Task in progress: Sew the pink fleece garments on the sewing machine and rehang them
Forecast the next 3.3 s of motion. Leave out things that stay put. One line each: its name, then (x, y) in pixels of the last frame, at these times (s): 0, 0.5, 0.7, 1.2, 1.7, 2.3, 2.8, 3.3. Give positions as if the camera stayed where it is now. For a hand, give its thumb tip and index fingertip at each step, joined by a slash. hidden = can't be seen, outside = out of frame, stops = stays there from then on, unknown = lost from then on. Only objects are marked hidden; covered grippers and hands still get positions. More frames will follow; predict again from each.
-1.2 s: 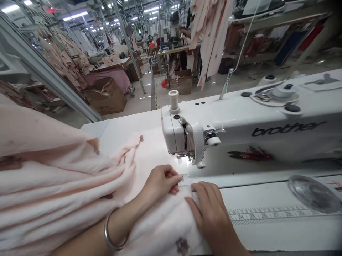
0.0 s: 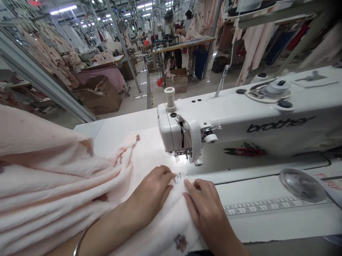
pink fleece garment: (96, 185) (95, 184) (96, 183) (98, 183) (94, 176) (95, 174) (98, 172) (98, 174)
small white size label: (180, 177) (181, 178) (181, 177) (181, 177) (177, 166) (173, 164) (173, 162) (175, 160)
left hand: (171, 184)/(177, 175) (172, 199)/(184, 183) (171, 199)/(184, 183) (171, 199)/(183, 183) (168, 189)/(177, 175) (166, 183)/(176, 169) (167, 178)/(175, 168) (167, 172)/(175, 162)
right hand: (189, 193)/(185, 181) (189, 192)/(186, 181) (189, 193)/(186, 181) (195, 184)/(188, 175) unknown

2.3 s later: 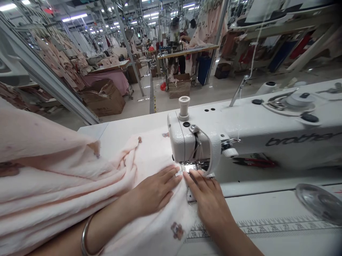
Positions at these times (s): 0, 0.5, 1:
left hand: (172, 193)/(183, 178) (173, 188)/(182, 177) (173, 181)/(181, 171)

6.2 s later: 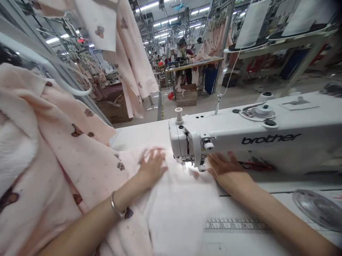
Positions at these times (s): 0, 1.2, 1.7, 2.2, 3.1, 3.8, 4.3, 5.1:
pink fleece garment: (96, 174) (113, 181) (113, 181) (113, 181) (99, 169) (114, 178) stops
small white size label: hidden hidden hidden outside (182, 180) (186, 182) stops
left hand: (166, 167)/(165, 156) (31, 120)/(35, 114) unknown

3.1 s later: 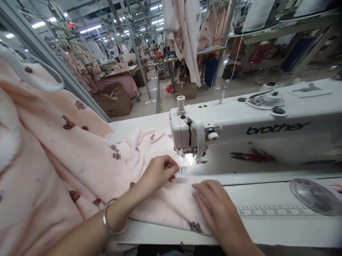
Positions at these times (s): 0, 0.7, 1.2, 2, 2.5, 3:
pink fleece garment: (96, 164) (112, 172) (113, 171) (110, 172) (111, 170) (112, 167)
small white size label: (182, 172) (186, 174) (185, 174) (187, 173) (188, 172) (183, 165)
left hand: (179, 169)/(177, 172) (182, 170)/(181, 172) (182, 171)/(181, 173) (174, 187)/(190, 177) (173, 187)/(190, 178) (170, 178)/(184, 171)
right hand: (198, 194)/(195, 190) (194, 187)/(191, 176) (195, 188)/(190, 176) (196, 186)/(191, 176) (198, 187)/(192, 177) (197, 156)/(187, 153)

